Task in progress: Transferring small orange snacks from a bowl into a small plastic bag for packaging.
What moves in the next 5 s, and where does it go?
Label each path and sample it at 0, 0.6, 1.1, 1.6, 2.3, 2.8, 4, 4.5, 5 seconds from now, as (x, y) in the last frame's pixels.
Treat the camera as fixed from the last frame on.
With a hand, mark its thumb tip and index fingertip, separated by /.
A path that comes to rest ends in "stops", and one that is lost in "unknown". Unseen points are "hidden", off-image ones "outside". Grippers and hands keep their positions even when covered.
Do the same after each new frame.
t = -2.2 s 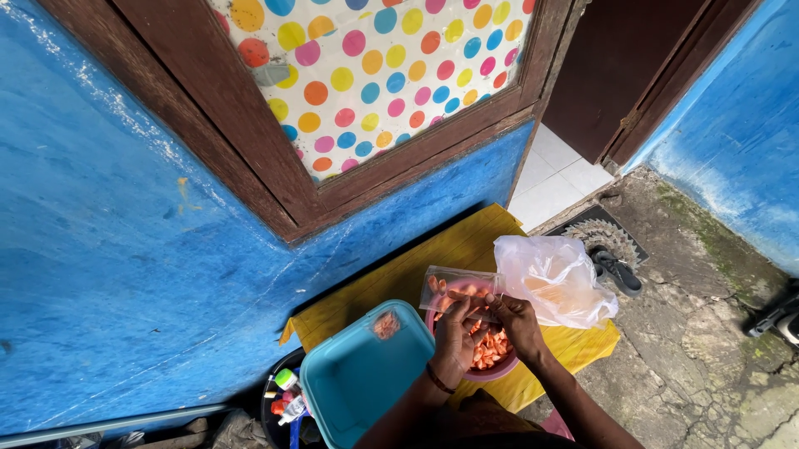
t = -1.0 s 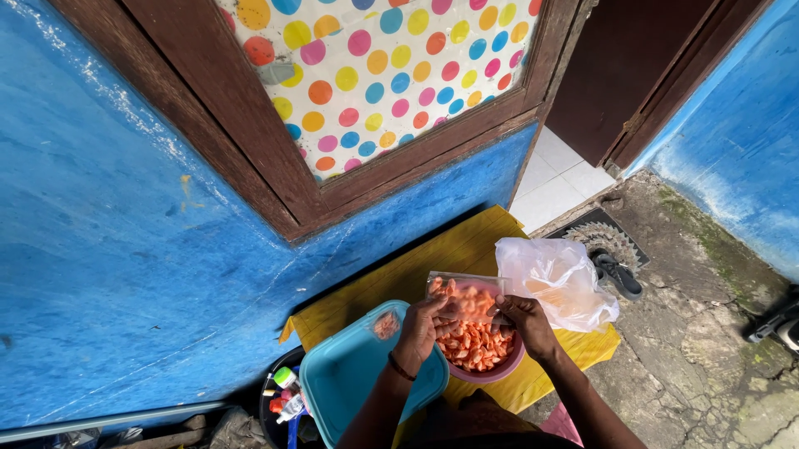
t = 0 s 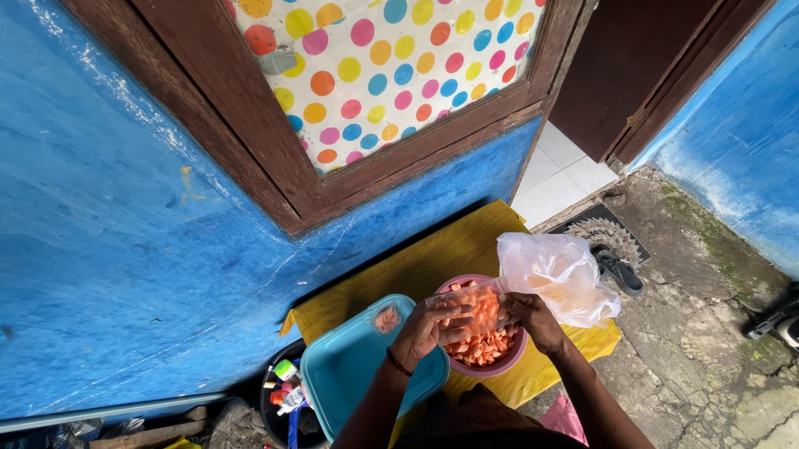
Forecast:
small clear plastic bag: (467, 308) (451, 300) (444, 294) (445, 287) (452, 291) (456, 292) (466, 272) stops
left hand: (463, 306)/(464, 300) (439, 299)/(437, 293) (432, 300)/(428, 288) (432, 291)/(430, 282) (443, 293)/(440, 283) (444, 294)/(441, 284) (454, 281)/(453, 268) (464, 284)/(461, 269) (465, 283)/(463, 271)
right hand: (499, 298)/(496, 313) (464, 338)/(463, 318) (473, 328)/(458, 317) (483, 317)/(479, 305) (498, 263)/(501, 260) (499, 263)/(497, 264) (488, 278)/(483, 270) (475, 274)/(480, 280) (473, 276)/(478, 279)

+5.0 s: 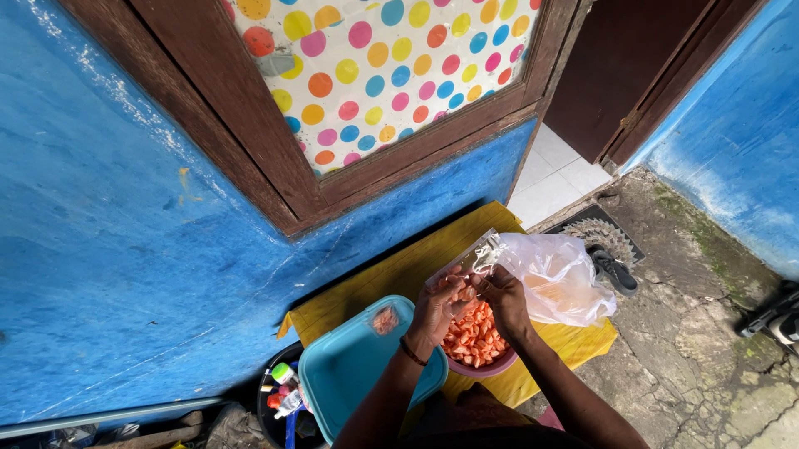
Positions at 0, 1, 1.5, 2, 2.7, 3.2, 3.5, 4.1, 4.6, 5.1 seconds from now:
small clear plastic bag: (468, 268) (470, 270) (465, 277) (461, 283) (453, 299) (437, 300) (435, 297) (441, 297) (449, 303) (455, 305)
left hand: (462, 281)/(459, 270) (465, 278)/(461, 277) (468, 276)/(462, 276) (449, 291)/(445, 283) (441, 300)/(434, 300) (414, 307)/(414, 303) (413, 305)/(413, 299) (418, 305)/(418, 298) (428, 305)/(428, 300) (446, 301)/(440, 304)
right hand: (470, 274)/(474, 277) (470, 285)/(474, 288) (486, 272)/(480, 273) (494, 274)/(495, 275) (479, 292)/(478, 297) (478, 308)/(474, 308) (464, 339)/(459, 329) (478, 280)/(476, 277) (474, 281)/(478, 282) (477, 284)/(473, 301)

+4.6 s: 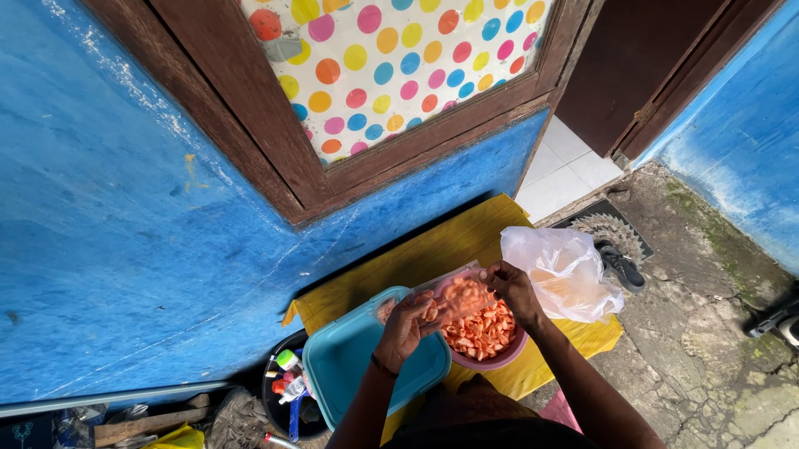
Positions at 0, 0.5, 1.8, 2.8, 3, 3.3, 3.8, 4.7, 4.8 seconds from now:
small clear plastic bag: (454, 296) (461, 298) (474, 301) (475, 287) (476, 288) (479, 286) (479, 280) (476, 271) (477, 268)
left hand: (433, 297)/(433, 292) (452, 294)/(445, 297) (466, 297)/(458, 293) (468, 296)/(464, 297) (464, 286)/(465, 287) (485, 289)/(476, 287) (480, 281)/(473, 286) (470, 271)/(468, 274) (466, 271)/(464, 277)
right hand: (480, 275)/(484, 276) (483, 277)/(479, 295) (492, 298)/(491, 307) (476, 287)/(477, 293) (481, 290)/(483, 294) (478, 296)/(480, 295) (478, 289)/(481, 293) stops

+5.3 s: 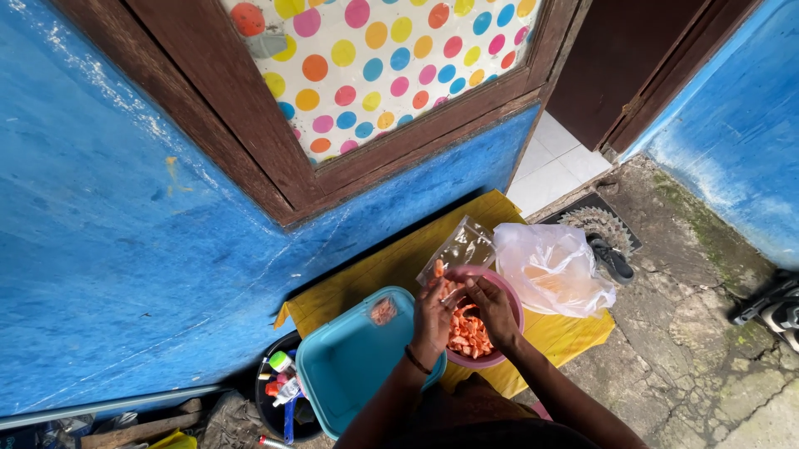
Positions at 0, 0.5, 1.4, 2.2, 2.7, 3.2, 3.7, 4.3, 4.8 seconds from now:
small clear plastic bag: (456, 259) (445, 267) (444, 267) (446, 265) (445, 270) (445, 270) (449, 273) (451, 275) (457, 281)
left hand: (444, 278)/(443, 277) (428, 279)/(426, 272) (419, 280)/(429, 268) (428, 276)/(430, 271) (428, 278)/(430, 276) (433, 273)/(431, 270) (440, 273)/(437, 270) stops
right hand: (464, 271)/(453, 277) (457, 345)/(457, 330) (458, 336)/(467, 338) (462, 340)/(454, 325) (466, 323)/(466, 324) (501, 262)/(496, 254) (496, 260)/(496, 251) (503, 260)/(499, 256) (496, 269)/(503, 251)

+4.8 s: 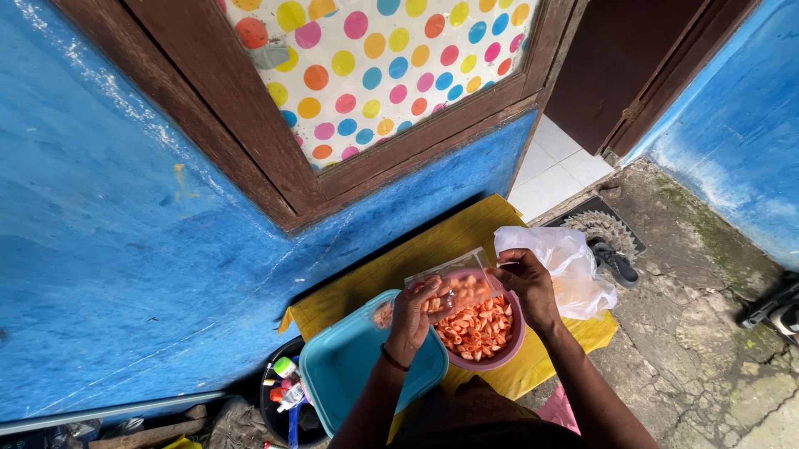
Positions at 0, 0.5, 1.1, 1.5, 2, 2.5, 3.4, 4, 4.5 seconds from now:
small clear plastic bag: (453, 284) (459, 285) (458, 282) (460, 285) (464, 272) (461, 277) (441, 278) (442, 279) (446, 285)
left hand: (440, 280)/(438, 278) (447, 281)/(444, 277) (447, 277)/(444, 275) (448, 279)/(447, 277) (453, 278)/(452, 271) (459, 277)/(450, 274) (426, 279)/(427, 276) (431, 277)/(430, 275) (433, 283)/(431, 280)
right hand: (491, 272)/(497, 255) (496, 268)/(496, 244) (499, 270)/(503, 253) (501, 270)/(502, 265) (466, 279)/(462, 273) (465, 283)/(467, 289) (466, 339)/(464, 329) (469, 338)/(474, 337) (500, 268)/(499, 261)

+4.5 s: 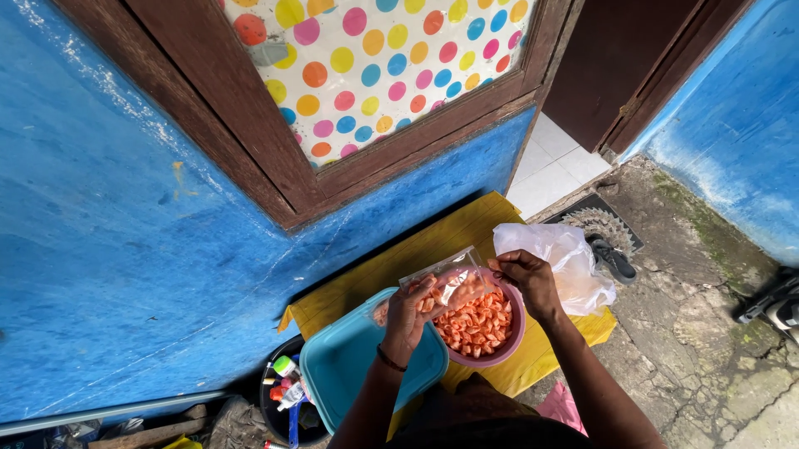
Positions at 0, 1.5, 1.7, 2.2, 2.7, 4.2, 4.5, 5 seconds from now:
small clear plastic bag: (446, 282) (462, 293) (462, 294) (464, 297) (462, 296) (441, 286) stops
left hand: (432, 280)/(430, 278) (455, 281)/(448, 283) (457, 281)/(451, 282) (457, 283)/(454, 283) (459, 288)/(452, 285) (428, 284)/(425, 278) stops
right hand: (500, 264)/(498, 258) (487, 269)/(478, 290) (482, 272)/(474, 289) (486, 280)/(473, 291) (485, 278)/(480, 296) (474, 328)/(475, 319) (488, 282)/(489, 282) (482, 276)/(485, 278)

